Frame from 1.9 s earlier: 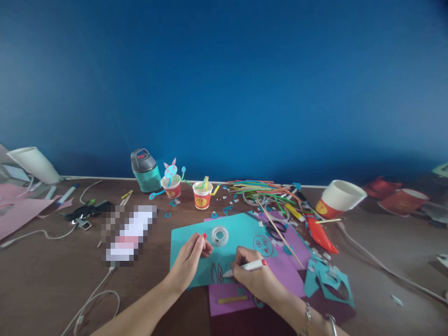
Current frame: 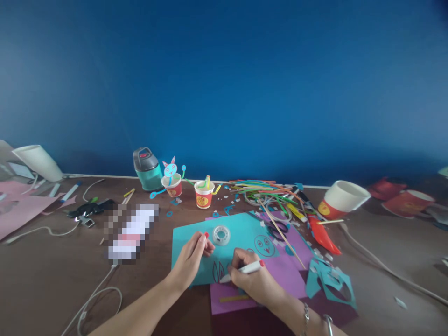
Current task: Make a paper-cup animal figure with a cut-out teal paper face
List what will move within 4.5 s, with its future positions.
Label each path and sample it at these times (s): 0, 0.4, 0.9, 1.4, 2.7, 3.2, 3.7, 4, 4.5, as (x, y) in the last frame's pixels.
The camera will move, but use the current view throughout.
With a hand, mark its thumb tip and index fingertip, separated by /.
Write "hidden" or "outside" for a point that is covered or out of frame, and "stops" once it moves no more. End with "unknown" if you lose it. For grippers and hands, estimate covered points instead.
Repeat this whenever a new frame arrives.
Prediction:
right hand: (230, 270)/(238, 275) (227, 271)/(235, 277) (225, 267)/(233, 274) (227, 264)/(235, 271) (233, 266)/(239, 272) (234, 265)/(242, 271) (233, 266)/(241, 272) (232, 264)/(240, 270) (232, 260)/(239, 268)

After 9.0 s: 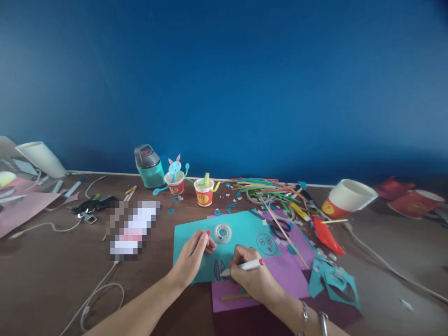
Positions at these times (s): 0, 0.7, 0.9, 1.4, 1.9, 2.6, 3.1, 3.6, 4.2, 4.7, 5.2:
white marker with red end: (244, 267) (242, 268) (243, 267) (243, 267) (243, 265) (243, 268) (248, 268) (248, 269) (261, 257) (271, 272) (293, 269)
red marker cap: (209, 241) (209, 241) (209, 241) (209, 241) (209, 241) (209, 240) (208, 241) (208, 241) (216, 241) (223, 260) (233, 261)
left hand: (208, 233)/(209, 248) (207, 233)/(209, 248) (207, 233)/(209, 247) (208, 233)/(209, 248) (208, 233)/(209, 248) (207, 232)/(209, 248) (208, 232)/(209, 248) (208, 232)/(208, 248) (217, 244)/(219, 248) (221, 262)/(226, 265) (229, 269)/(234, 263)
right hand: (231, 264)/(238, 270) (229, 264)/(236, 270) (231, 264)/(237, 270) (230, 264)/(237, 270) (230, 264)/(238, 270) (229, 265)/(237, 271) (236, 264)/(244, 272) (237, 265)/(244, 271) (244, 244)/(249, 251) (235, 259)/(241, 264) (245, 242)/(250, 252)

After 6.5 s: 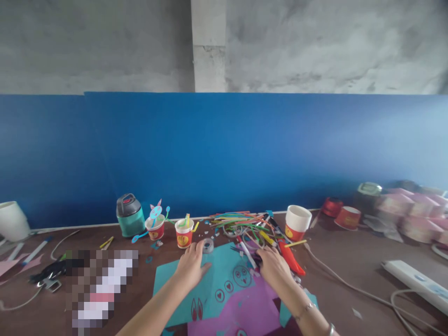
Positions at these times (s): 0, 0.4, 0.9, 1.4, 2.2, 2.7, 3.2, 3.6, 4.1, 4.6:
large teal paper sheet: (208, 283) (211, 278) (200, 284) (197, 284) (206, 268) (227, 208) (194, 198) (202, 206) (199, 200) (203, 201)
black-handled scissors: (257, 254) (265, 260) (267, 270) (264, 259) (249, 257) (269, 240) (239, 265) stops
left hand: (206, 265)/(205, 244) (212, 311)/(209, 263) outside/(210, 299) (190, 330)/(213, 308) (185, 308)/(209, 291) (217, 244)/(218, 234) (204, 235)/(201, 239) (208, 239)/(205, 245) (209, 237)/(206, 240) (211, 238)/(207, 244)
right hand: (266, 263)/(257, 258) (272, 267)/(261, 258) (278, 280)/(263, 270) (267, 268)/(261, 265) (245, 257)/(242, 261) (255, 244)/(258, 237) (233, 276)/(231, 271) (232, 272)/(230, 269) (232, 272)/(232, 272) (232, 270)/(228, 266)

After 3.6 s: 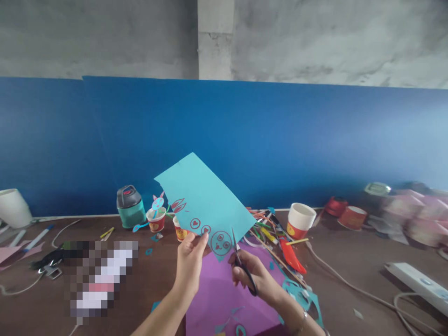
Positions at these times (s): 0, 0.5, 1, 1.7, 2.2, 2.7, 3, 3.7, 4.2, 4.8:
large teal paper sheet: (204, 201) (201, 195) (205, 195) (216, 200) (222, 202) (227, 203) (228, 202) (229, 210) stops
black-handled scissors: (239, 261) (240, 261) (240, 260) (244, 265) (241, 266) (238, 266) (237, 267) (238, 270) (241, 275) (244, 279)
right hand: (233, 268)/(230, 265) (232, 268)/(232, 268) (232, 267)/(228, 262) (235, 276)/(235, 273) (236, 280)/(235, 276) (231, 280)/(226, 268) (231, 280)/(225, 269) (231, 283)/(235, 285) (236, 288)/(233, 285) (238, 286)/(235, 282)

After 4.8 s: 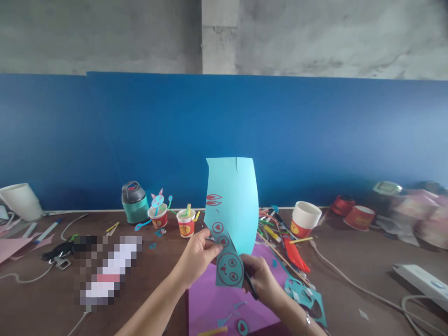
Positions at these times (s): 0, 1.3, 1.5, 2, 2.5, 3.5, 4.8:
large teal paper sheet: (232, 204) (231, 208) (235, 210) (241, 211) (240, 215) (240, 223) (256, 252)
black-handled scissors: (246, 275) (248, 285) (250, 291) (233, 243) (235, 241) (234, 242) hidden
left hand: (229, 244)/(230, 238) (217, 229)/(214, 232) (220, 234)/(216, 238) (224, 240)/(222, 242) (232, 246)/(229, 249) (232, 243)/(234, 248) (220, 261)/(220, 269)
right hand: (240, 282)/(237, 278) (229, 281)/(229, 277) (230, 282)/(228, 275) (230, 278)/(229, 272) (233, 271)/(230, 270) (230, 281)/(229, 273) unknown

